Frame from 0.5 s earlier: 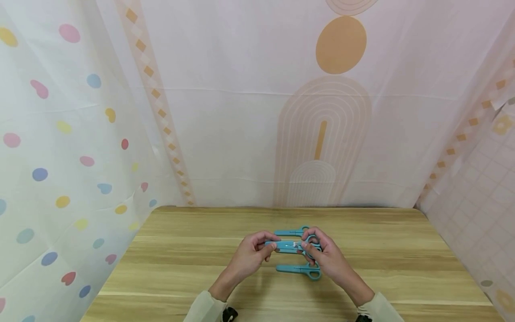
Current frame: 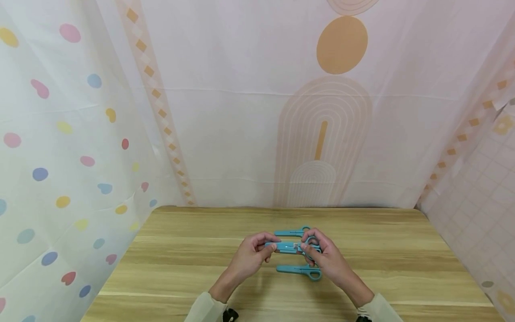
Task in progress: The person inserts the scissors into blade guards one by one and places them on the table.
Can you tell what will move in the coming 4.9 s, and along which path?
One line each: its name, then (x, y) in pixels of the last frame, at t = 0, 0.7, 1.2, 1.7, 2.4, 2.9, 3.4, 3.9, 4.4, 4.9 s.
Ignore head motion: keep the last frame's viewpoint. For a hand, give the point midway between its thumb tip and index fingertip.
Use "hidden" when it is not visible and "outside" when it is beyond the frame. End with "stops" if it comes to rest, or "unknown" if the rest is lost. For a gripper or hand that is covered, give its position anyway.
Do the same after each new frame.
teal scissors with blade guard: (295, 247) (294, 248) (294, 248) (293, 250) (292, 250) (293, 251) (294, 253) (295, 253) (297, 257) (298, 263)
left hand: (267, 243) (267, 244) (268, 245) (268, 245) (267, 246) (268, 247) (269, 248) (270, 250) (272, 254) (274, 258)
right hand: (290, 242) (290, 243) (288, 244) (285, 245) (285, 245) (285, 246) (286, 247) (288, 248) (291, 251) (293, 253)

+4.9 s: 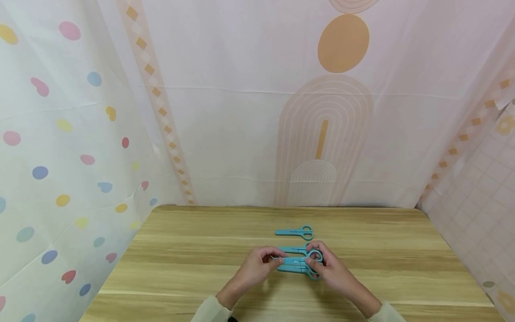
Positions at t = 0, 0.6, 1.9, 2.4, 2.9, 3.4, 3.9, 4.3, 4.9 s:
teal scissors with blade guard: (299, 262) (301, 269) (302, 281) (302, 287) (303, 291) stops
left hand: (274, 257) (272, 263) (272, 273) (270, 278) (270, 280) stops
right hand: (293, 252) (294, 262) (297, 273) (297, 276) (298, 280) stops

